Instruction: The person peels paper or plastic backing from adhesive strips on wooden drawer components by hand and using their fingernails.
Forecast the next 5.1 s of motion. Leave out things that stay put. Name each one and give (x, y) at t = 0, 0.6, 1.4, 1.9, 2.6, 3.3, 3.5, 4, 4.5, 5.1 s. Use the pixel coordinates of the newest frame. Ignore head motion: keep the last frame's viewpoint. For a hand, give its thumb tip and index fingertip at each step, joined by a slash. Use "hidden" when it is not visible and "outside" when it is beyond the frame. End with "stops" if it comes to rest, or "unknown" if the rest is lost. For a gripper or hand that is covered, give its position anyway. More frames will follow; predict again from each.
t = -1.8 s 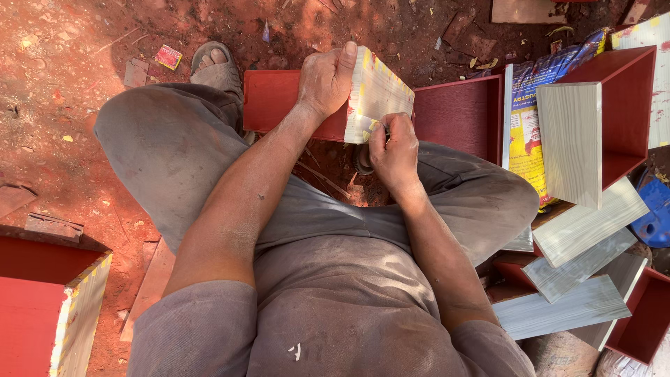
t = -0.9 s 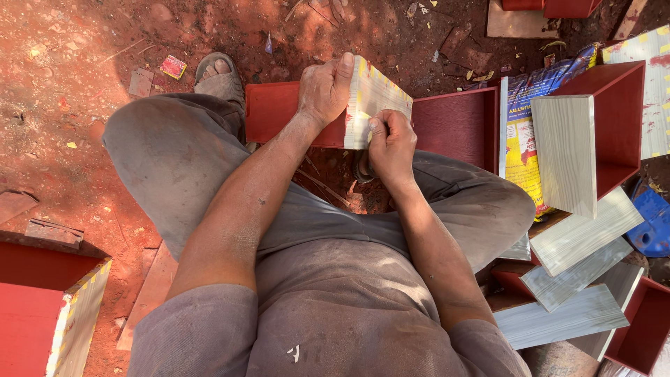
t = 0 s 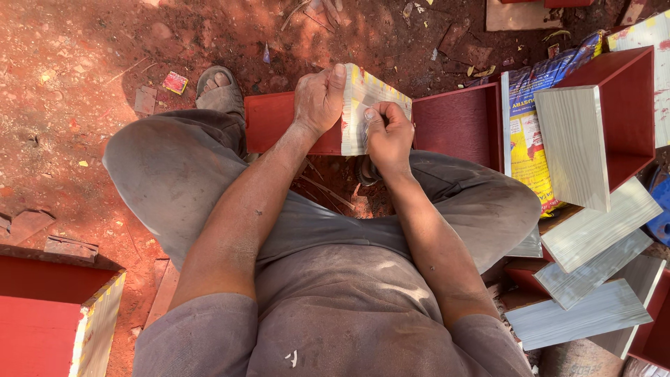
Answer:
red drawer with pale wood-grain front: (339, 115) (340, 119) (343, 120) (343, 121) (351, 121) (341, 122) (336, 124) (331, 125) (327, 123) (325, 119)
clear plastic film with yellow tape pieces: (373, 107) (375, 109) (376, 113) (377, 116) (384, 122) (371, 127) (362, 130) (359, 135) (346, 129) (347, 126)
left hand: (341, 67)/(338, 92) (344, 68)/(340, 93) (342, 71)/(343, 91) (346, 72)/(345, 88) (358, 61)/(359, 69) (338, 75)/(291, 44) (310, 81)/(276, 61) (287, 78)/(289, 83) (292, 69)/(291, 73) (285, 68)/(281, 70)
right hand: (370, 111)/(370, 114) (359, 109)/(364, 109) (368, 98)/(365, 101) (359, 94)/(361, 97) (367, 86)/(374, 89) (337, 90)/(336, 98) (318, 96)/(323, 104) (310, 108)/(309, 118) (288, 104)/(295, 96) (302, 95)/(297, 96)

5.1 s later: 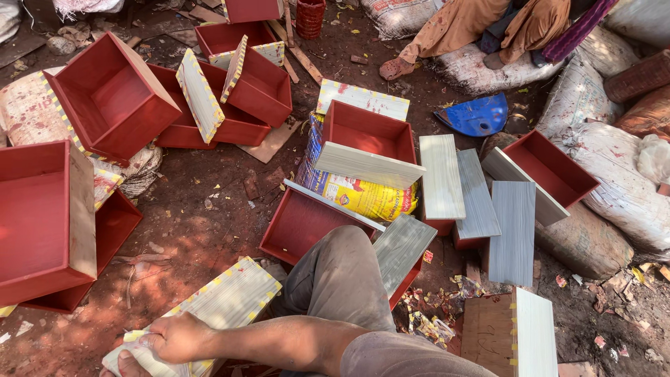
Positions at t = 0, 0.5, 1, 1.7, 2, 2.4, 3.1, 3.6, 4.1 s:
red drawer with pale wood-grain front: (197, 324) (200, 333) (192, 343) (205, 314) (206, 320) (199, 318) (196, 326) (190, 331) (191, 331)
clear plastic film with yellow tape pieces: (207, 313) (213, 319) (213, 324) (235, 278) (239, 282) (245, 281) (239, 284) (235, 287) (242, 293)
left hand: (126, 337)/(132, 337) (133, 341)/(136, 342) (125, 353)/(127, 350) (140, 333)/(134, 337) (145, 341)/(134, 348) (142, 339)/(129, 349) (153, 334)/(136, 350) stops
right hand: (144, 342)/(152, 341) (169, 320)/(179, 323) (181, 306)/(189, 308) (228, 248)/(237, 248) (234, 246)/(245, 246) (245, 250)/(250, 251) (206, 298)/(203, 296) (213, 287)/(215, 280) (215, 299)/(226, 296)

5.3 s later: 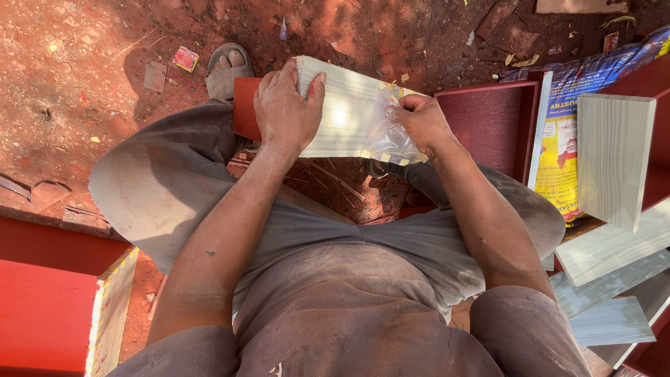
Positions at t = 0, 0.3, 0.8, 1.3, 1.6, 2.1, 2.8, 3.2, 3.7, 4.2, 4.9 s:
red drawer with pale wood-grain front: (339, 111) (339, 111) (337, 111) (336, 111) (336, 110) (340, 111) (361, 114) (373, 119) (381, 129) (375, 123) (368, 110)
clear plastic film with yellow tape pieces: (394, 129) (395, 125) (392, 128) (393, 139) (406, 133) (427, 131) (469, 140) (489, 151) (654, 232) (475, 225) (390, 173)
left hand: (321, 78)/(291, 60) (323, 80)/(292, 59) (323, 81)/(292, 62) (323, 80)/(292, 60) (326, 82)/(293, 60) (330, 83)/(296, 60) (332, 84)/(304, 64) (327, 83)/(308, 69) (344, 76)/(317, 67) (333, 66)/(320, 69) (325, 60)/(303, 58)
right hand: (388, 110)/(388, 112) (400, 109)/(402, 110) (398, 102)/(399, 105) (385, 109)/(384, 119) (403, 119)/(410, 123) (446, 126)/(447, 125) (509, 143)/(513, 146) (550, 166)/(554, 167) (642, 210)/(653, 186) (475, 209)/(469, 212) (351, 156)/(362, 152)

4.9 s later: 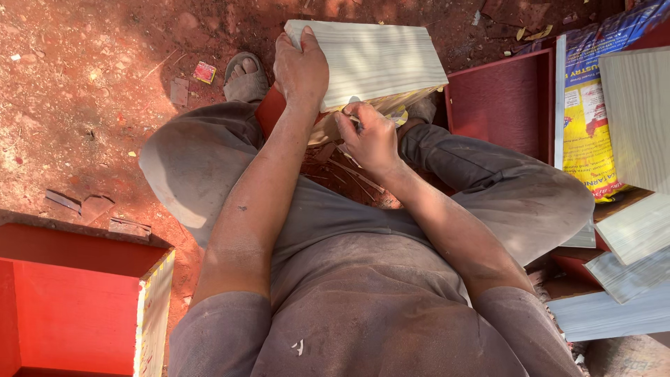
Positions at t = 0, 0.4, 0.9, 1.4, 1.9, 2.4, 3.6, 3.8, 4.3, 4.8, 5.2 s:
clear plastic film with yellow tape pieces: (379, 128) (365, 141) (350, 149) (357, 140) (362, 159) (365, 142) (360, 140) (387, 138) (392, 137) (367, 147) (372, 144)
right hand: (339, 115)/(349, 110) (347, 108)/(352, 102) (348, 113)/(351, 108) (350, 107)/(355, 103) (371, 127)/(364, 118) (356, 107)/(365, 106) (354, 111)/(361, 110) (408, 99)/(410, 100) (403, 107)/(400, 100) (384, 116)/(376, 114) (366, 105)/(376, 102)

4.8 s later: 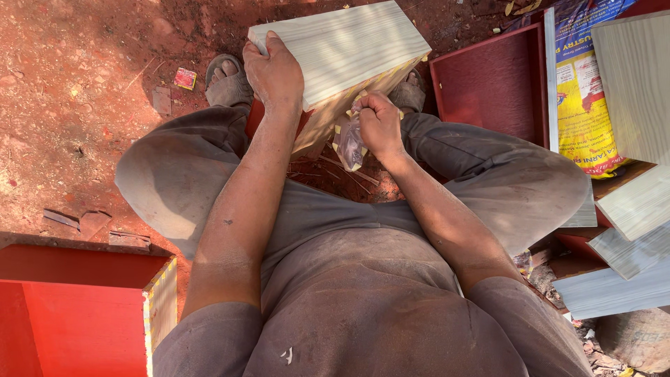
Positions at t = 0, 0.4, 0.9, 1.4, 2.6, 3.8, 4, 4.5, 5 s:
clear plastic film with yellow tape pieces: (353, 142) (357, 139) (358, 134) (349, 139) (364, 131) (362, 130) (361, 130) (385, 118) (374, 120)
right hand: (367, 110)/(359, 108) (346, 100)/(357, 96) (350, 103)/(359, 98) (348, 101)/(355, 98) (373, 84)/(375, 82) (364, 92)/(369, 88) (368, 93)/(373, 90) (410, 90)/(407, 85) (382, 82)/(387, 76)

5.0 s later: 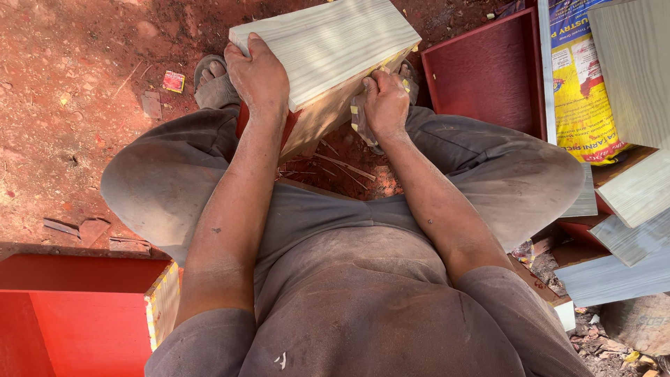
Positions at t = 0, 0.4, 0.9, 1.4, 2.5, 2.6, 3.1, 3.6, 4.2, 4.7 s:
right hand: (369, 78)/(375, 72) (372, 78)/(376, 74) (373, 79)/(374, 76) (371, 82)/(373, 77) (383, 75)/(387, 72) (385, 73)/(387, 72) (383, 76)/(386, 75) (383, 77)/(384, 76) (389, 73)/(388, 75) (389, 70)/(390, 72)

